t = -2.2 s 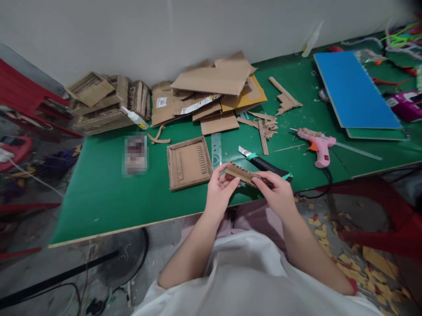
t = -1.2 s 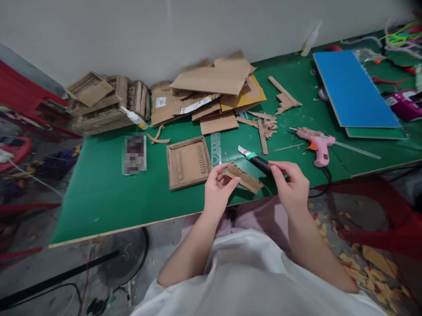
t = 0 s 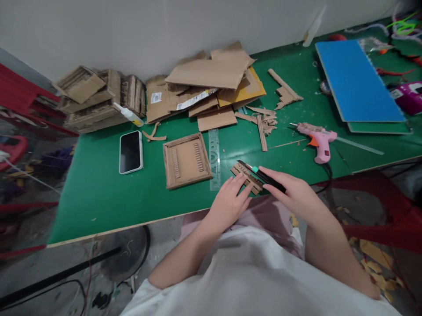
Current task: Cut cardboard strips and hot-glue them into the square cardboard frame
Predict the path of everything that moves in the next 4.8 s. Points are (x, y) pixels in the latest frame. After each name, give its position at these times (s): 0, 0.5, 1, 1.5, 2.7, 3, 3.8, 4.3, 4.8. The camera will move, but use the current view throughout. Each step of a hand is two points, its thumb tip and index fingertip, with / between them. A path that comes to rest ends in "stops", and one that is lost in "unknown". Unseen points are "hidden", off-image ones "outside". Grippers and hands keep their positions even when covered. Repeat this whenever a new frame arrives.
black and green utility knife: (265, 178) (256, 181) (255, 175) (253, 170) (289, 193) (290, 194) (261, 169) (259, 170) (273, 178)
left hand: (249, 199)/(253, 185) (248, 198)/(253, 185) (251, 192)/(255, 177) (248, 186)/(251, 174) (247, 185)/(251, 175) (254, 194)/(255, 179) (253, 197)/(251, 175) (253, 193)/(250, 175) (252, 192)/(250, 175)
right hand: (268, 185)/(261, 168) (261, 188)/(253, 173) (265, 181)/(254, 166) (273, 182)/(253, 167) (326, 210)/(286, 189) (328, 215)/(287, 192) (263, 179)/(245, 162) (264, 181)/(245, 163) (285, 189)/(256, 172)

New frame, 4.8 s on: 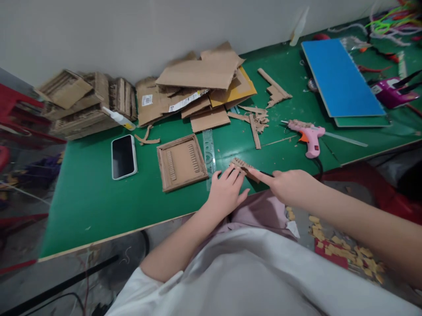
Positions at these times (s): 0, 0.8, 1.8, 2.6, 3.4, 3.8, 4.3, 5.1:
black and green utility knife: (267, 175) (272, 171) (252, 168) (270, 178) (280, 176) (252, 169) (251, 169) (274, 181)
right hand: (279, 184)/(251, 170) (293, 187)/(272, 169) (259, 178)/(239, 160) (283, 187)/(255, 171) (298, 192)/(279, 173) (260, 175)/(242, 161) (258, 176)/(240, 163) (287, 192)/(264, 178)

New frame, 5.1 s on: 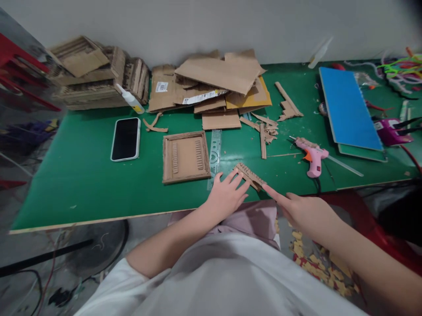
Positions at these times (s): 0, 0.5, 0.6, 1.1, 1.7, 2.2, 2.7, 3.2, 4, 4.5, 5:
black and green utility knife: (274, 193) (281, 201) (289, 207) (260, 160) (262, 152) stops
small corrugated cardboard piece: (250, 176) (250, 177) (250, 177) (255, 191) (205, 121) (211, 126) (221, 134) (224, 136) (222, 136) (224, 140) (224, 142)
left hand: (247, 195)/(250, 183) (246, 195)/(250, 183) (247, 194)/(250, 183) (256, 207)/(258, 185) (204, 114)/(206, 121) (210, 125)/(210, 126) (219, 134)/(219, 132) (220, 139)/(219, 135) (221, 138)/(219, 135) (225, 143)/(223, 139) (224, 141)/(223, 138)
right hand: (285, 206)/(266, 188) (298, 215)/(280, 197) (302, 216)/(285, 197) (265, 166)/(261, 150) (223, 125)/(219, 114) (216, 133)/(216, 129) (219, 129)/(218, 127) (222, 132)/(222, 134) (221, 133)/(219, 123) (227, 130)/(225, 120) (227, 131)/(225, 120)

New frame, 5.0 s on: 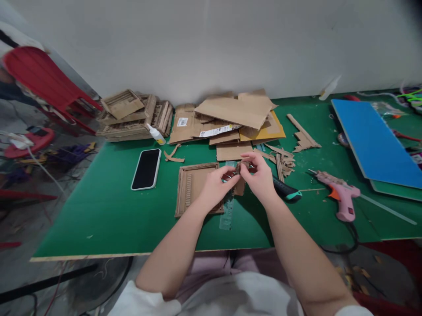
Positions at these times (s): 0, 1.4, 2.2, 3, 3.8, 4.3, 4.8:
small corrugated cardboard piece: (239, 178) (240, 179) (240, 179) (241, 183) (227, 161) (230, 155) (230, 156)
narrow cardboard strip: hidden hidden hidden hidden (219, 164) (224, 157) (223, 157)
left hand: (240, 177)/(238, 172) (238, 180)/(238, 176) (239, 180)/(238, 177) (242, 182)/(239, 177) (224, 161)/(221, 160) (233, 170)/(230, 165) (234, 173)/(230, 171)
right hand: (242, 167)/(241, 157) (242, 170)/(239, 157) (242, 170)/(240, 156) (242, 169)/(240, 157) (232, 174)/(228, 163) (236, 170)/(235, 150) (235, 172)/(237, 148)

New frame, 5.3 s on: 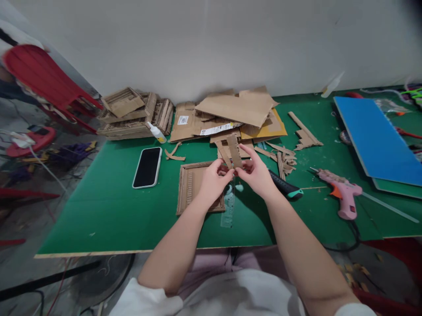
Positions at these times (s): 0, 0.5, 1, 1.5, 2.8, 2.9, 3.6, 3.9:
small corrugated cardboard piece: (233, 152) (230, 152) (231, 152) (232, 151) (251, 142) (258, 142) (255, 154) hidden
narrow cardboard strip: (224, 154) (224, 155) (224, 154) (224, 156) (227, 156) (235, 157) (239, 171) (233, 152)
left hand: (234, 171)/(229, 170) (234, 171)/(230, 169) (236, 171)/(232, 166) (236, 172)/(232, 164) (237, 170)/(235, 168) (238, 173)/(235, 172) (239, 174)/(238, 170) (225, 162)/(222, 159)
right hand: (236, 170)/(240, 145) (236, 170)/(239, 146) (236, 170)/(239, 149) (236, 170)/(239, 150) (261, 155)/(260, 146) (269, 155)/(267, 147) (247, 162)/(247, 156) (247, 158)/(245, 160)

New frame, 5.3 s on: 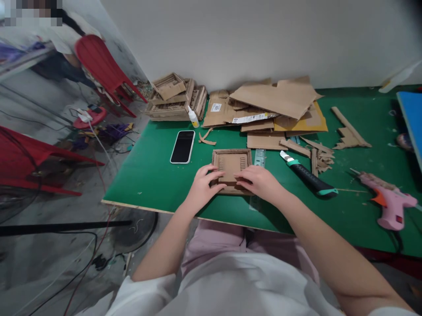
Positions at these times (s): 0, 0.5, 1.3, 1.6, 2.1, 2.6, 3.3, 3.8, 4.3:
narrow cardboard strip: (230, 183) (230, 184) (232, 184) (233, 184) (271, 169) (276, 179) stops
narrow ribbed cardboard strip: (243, 163) (243, 163) (243, 163) (243, 163) (244, 170) (245, 169) (233, 169) (204, 162) (207, 160)
left hand: (223, 183)/(223, 174) (213, 185)/(216, 181) (213, 183)/(218, 180) (215, 184)/(219, 181) (245, 176)/(243, 164) (244, 173)/(244, 157) (239, 169)/(237, 156) (205, 164)/(207, 158) (210, 163)/(208, 158)
right hand: (238, 183)/(234, 178) (240, 183)/(238, 180) (245, 183)/(243, 176) (244, 183)/(245, 180) (279, 177)/(280, 174) (285, 186)/(286, 183) (297, 190)/(297, 182) (377, 210)/(394, 219) unknown

